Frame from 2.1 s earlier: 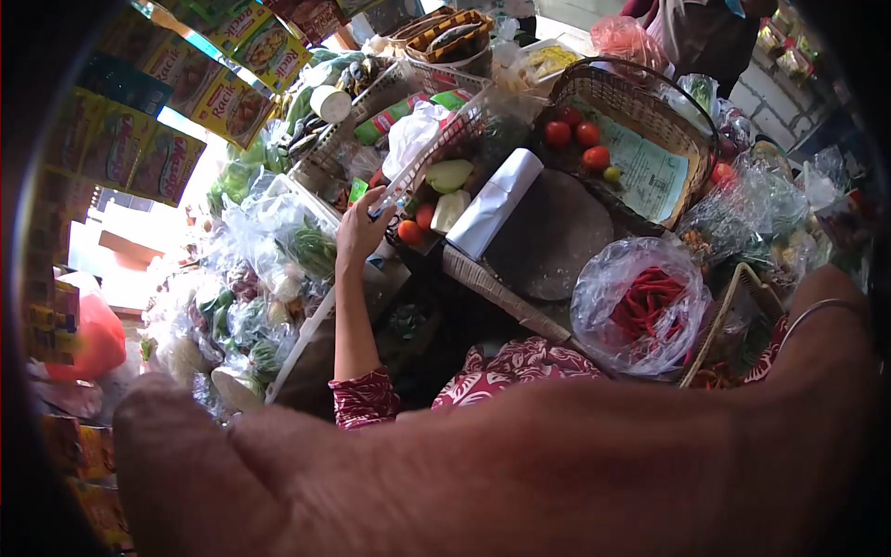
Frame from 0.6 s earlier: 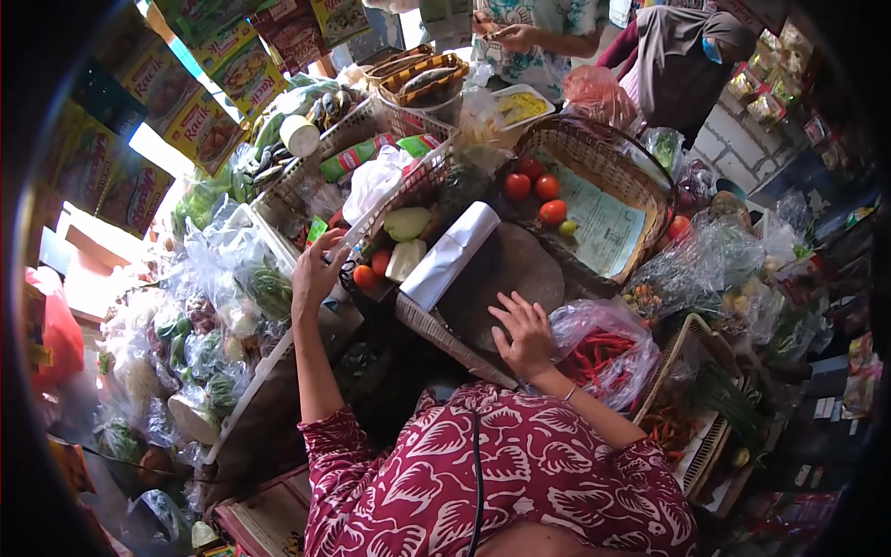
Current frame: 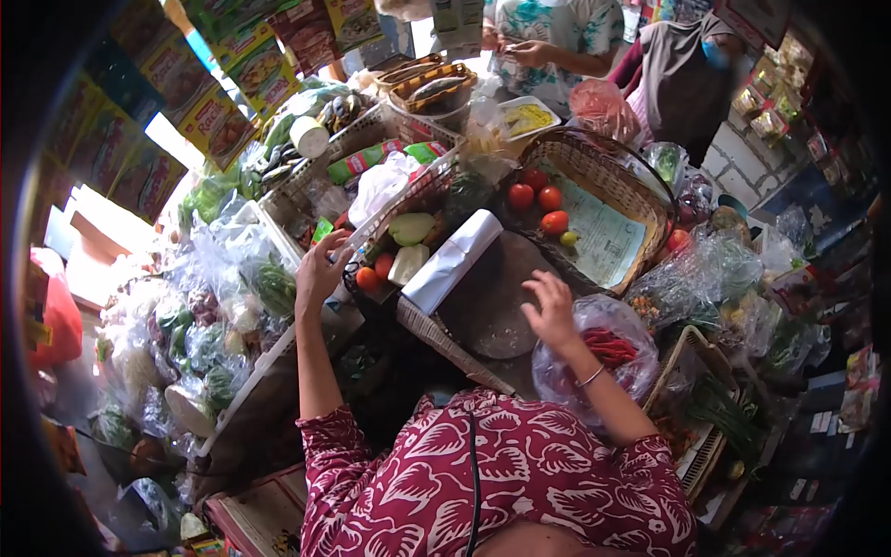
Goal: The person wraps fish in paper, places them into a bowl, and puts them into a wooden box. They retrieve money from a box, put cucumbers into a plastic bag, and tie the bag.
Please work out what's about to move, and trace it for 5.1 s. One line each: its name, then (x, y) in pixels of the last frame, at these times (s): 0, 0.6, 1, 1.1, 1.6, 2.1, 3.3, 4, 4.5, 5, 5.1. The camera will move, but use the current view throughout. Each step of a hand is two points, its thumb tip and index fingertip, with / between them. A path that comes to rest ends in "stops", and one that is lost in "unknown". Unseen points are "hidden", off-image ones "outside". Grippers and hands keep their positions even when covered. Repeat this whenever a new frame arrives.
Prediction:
white paper-wrapped parcel: (452, 260) (452, 260) (448, 263) (453, 263) (508, 258) (506, 258) (501, 283) (484, 301) stops
cream middle drawer with cartoon sticker: hidden hidden hidden hidden hidden hidden hidden (298, 515) (310, 516) (343, 494) (339, 499)
left hand: (350, 247)/(343, 228) (348, 246)/(343, 234) (348, 244)/(342, 233) (347, 244)/(342, 233) (346, 243)/(341, 234) (347, 244)/(343, 237) (348, 247)/(342, 243) (332, 431)/(351, 433) outside/(324, 552) (352, 536)/(353, 529) (353, 532)/(354, 526)
right hand: (525, 302)/(527, 287) (496, 263)/(481, 238) (469, 267)/(437, 249) (470, 266)/(442, 250) (524, 265)/(499, 243) (521, 269)/(498, 241) (513, 292)/(491, 267) (346, 370)/(339, 362) (323, 515)/(321, 510) (379, 471)/(377, 462) (370, 465)/(364, 452)

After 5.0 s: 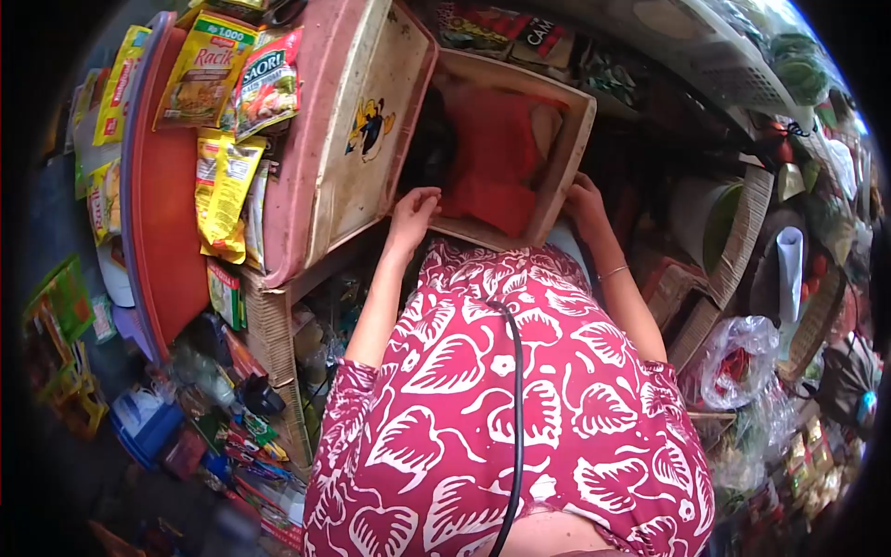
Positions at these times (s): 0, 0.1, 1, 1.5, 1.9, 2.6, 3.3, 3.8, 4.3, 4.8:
red plastic bag: (490, 156) (490, 156) (466, 160) (459, 190) (464, 178) (444, 188) (478, 156) (510, 149) (523, 158) hidden
translucent white plastic bag: hidden hidden hidden hidden (493, 121) (535, 123) hidden hidden hidden hidden
small clear plastic bag: hidden hidden hidden hidden hidden hidden hidden hidden (585, 102) (565, 109)
crumpled black plastic bag: hidden hidden hidden hidden hidden hidden (433, 142) (447, 155) (463, 151) (485, 153)
left hand: (432, 194)/(437, 187) (436, 191)/(440, 184) (435, 179)/(436, 161) (440, 168)/(427, 150) (478, 213)/(482, 178) (453, 177)/(440, 158) (462, 159)/(444, 157) (484, 186)/(461, 174) (498, 184)/(472, 169) (529, 192)/(513, 174)
right hand: (561, 182)/(558, 169) (574, 172)/(581, 155) (464, 140)/(479, 128) (493, 145)/(495, 132) (488, 128)/(485, 117) (556, 102)/(560, 95) (575, 147)/(570, 139) (506, 125)/(502, 119) (594, 90)/(584, 82) (570, 115)/(552, 92)

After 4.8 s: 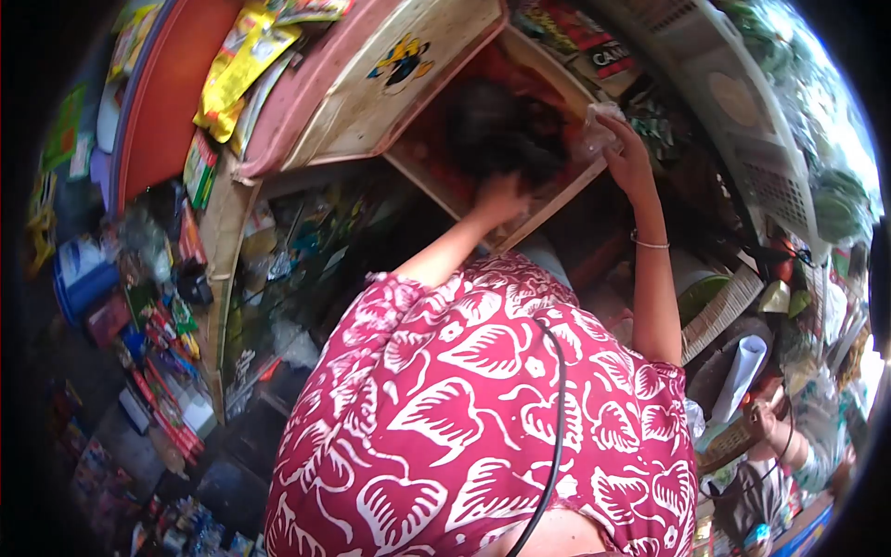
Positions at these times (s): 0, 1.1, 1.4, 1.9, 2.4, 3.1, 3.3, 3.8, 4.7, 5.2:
cream middle drawer with cartoon sticker: (501, 139) (501, 139) (501, 139) (501, 139) (501, 139) (501, 139) (501, 139) (497, 125) (465, 89) (465, 89)
red plastic bag: hidden (479, 132) (474, 142) (476, 147) (484, 191) (478, 155) (495, 135) (464, 105) hidden hidden
small clear plastic bag: (600, 131) (522, 91) (528, 88) (528, 88) (528, 88) (528, 88) (528, 88) hidden hidden hidden
folded white plastic bag: hidden hidden (472, 80) (474, 75) (522, 132) (432, 118) (447, 118) hidden hidden hidden
crumpled black plastic bag: (504, 136) (534, 174) (533, 169) (533, 169) (533, 169) (533, 169) (533, 169) (533, 169) hidden hidden
left hand: (528, 191)/(521, 168) (514, 170)/(514, 166) (505, 176)/(498, 172) (467, 86)/(466, 81) (491, 159)/(494, 145) (413, 118)/(423, 115) (432, 119)/(442, 117) (445, 169)/(441, 153) (429, 198)/(433, 194) (440, 200)/(443, 196)
right hand: (602, 138)/(595, 110) (513, 115)/(514, 106) (501, 154)/(502, 154) (502, 147)/(504, 151) (503, 151)/(507, 126) (505, 160)/(500, 157) (517, 145)/(507, 133) (519, 171)/(524, 173) (542, 191)/(553, 192) (550, 146)/(562, 135)

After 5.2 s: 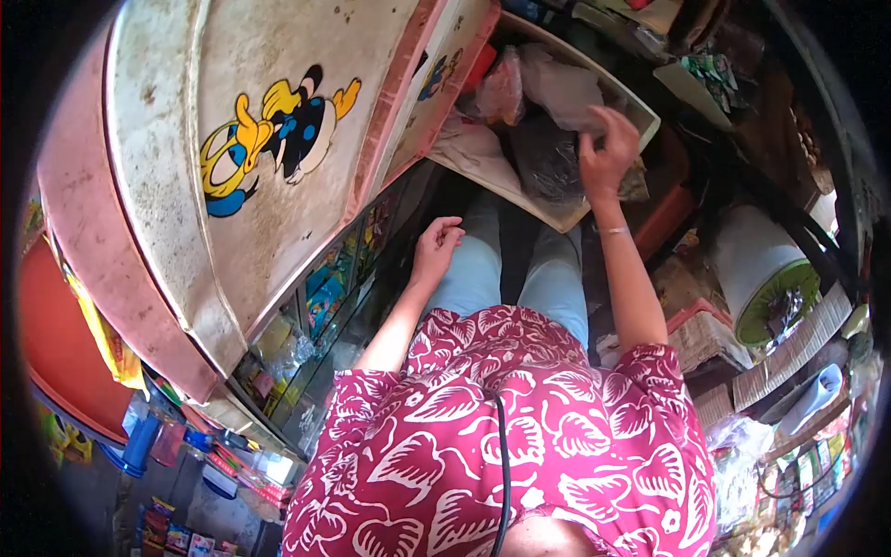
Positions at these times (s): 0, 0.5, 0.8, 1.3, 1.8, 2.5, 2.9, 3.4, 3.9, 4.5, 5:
clear packet with orange print: (498, 89) (520, 105) (491, 208) (462, 232) (470, 175) hidden hidden hidden hidden hidden hidden
black plastic carrier bag: hidden hidden hidden (488, 84) (580, 125) (826, 371) (828, 456) (801, 503) (806, 463) (803, 479) (817, 478)
left hand: (457, 225)/(459, 216) (466, 210)/(461, 193) (479, 217)/(471, 195) (452, 247)/(455, 240) (455, 201)/(463, 198) (845, 363)/(844, 346) (829, 462)/(841, 429) unknown
right hand: (585, 124)/(598, 106) (537, 121)/(535, 116) (521, 220)/(518, 219) (493, 99)/(487, 84) (618, 139)/(617, 121) (804, 426)/(816, 415) (816, 473)/(835, 453) unknown

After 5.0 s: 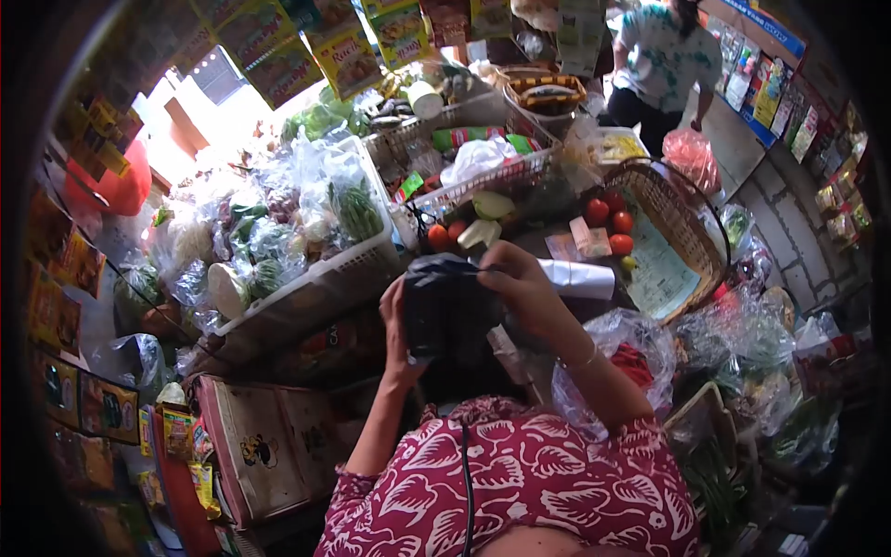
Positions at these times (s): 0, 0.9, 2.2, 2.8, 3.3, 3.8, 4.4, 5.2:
white paper-wrapped parcel: (572, 280) (548, 278) hidden hidden hidden hidden hidden hidden
black plastic carrier bag: (448, 306) (430, 364) (386, 365) (396, 369) (391, 329) (393, 323) (429, 239) (539, 177)
bunch of banknotes: (579, 242) (579, 242) (579, 242) (579, 242) (579, 242) (579, 242) (586, 243) (615, 253)
left hand: (419, 313)/(402, 278) (399, 342)/(392, 334) (354, 335)/(346, 306) (362, 335)/(376, 306) (299, 314)/(306, 292) (299, 307)/(309, 261) (378, 147)/(399, 109) (533, 133)/(518, 117)
right hand: (482, 278)/(491, 270) (557, 296)/(549, 258) (435, 375)/(436, 363) (427, 342)/(411, 316) (458, 279)/(442, 264) (481, 242)/(482, 208) (594, 248)/(592, 238) (632, 246)/(629, 240)

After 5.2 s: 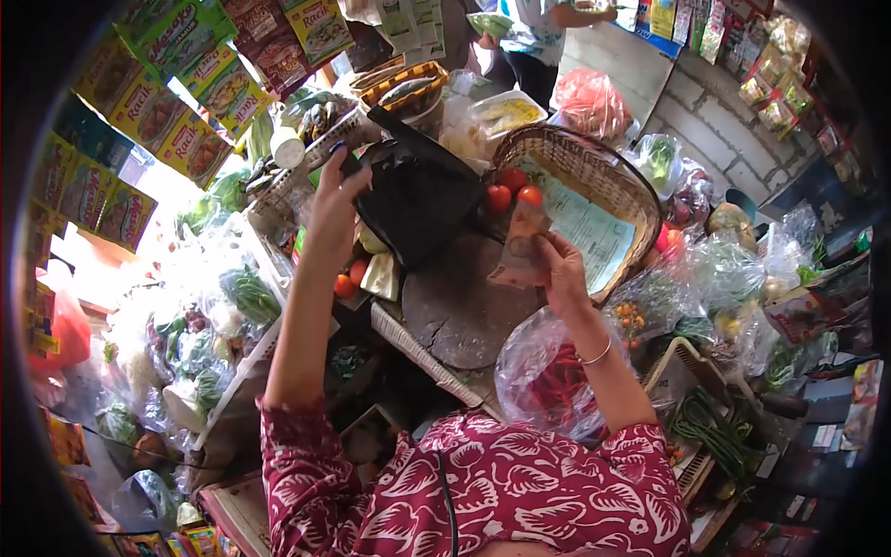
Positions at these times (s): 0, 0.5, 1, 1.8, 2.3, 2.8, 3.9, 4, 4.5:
bunch of banknotes: (522, 248) (364, 350) (379, 339) (457, 336) (472, 347) (473, 351) (463, 349) (460, 347) (452, 355)
left hand: (369, 166)/(356, 149) (303, 330)/(321, 305) (369, 324)/(389, 305) (450, 327)/(448, 306) (470, 346)/(464, 317) (485, 362)/(468, 322) (474, 346)/(469, 325) (472, 343)/(470, 327) (451, 331)/(457, 311)
right hand: (538, 236)/(532, 229) (399, 325)/(385, 309) (407, 352)/(406, 276) (510, 256)/(572, 179) (498, 274)/(528, 195) (488, 340)/(474, 299) (476, 343)/(470, 297) unknown

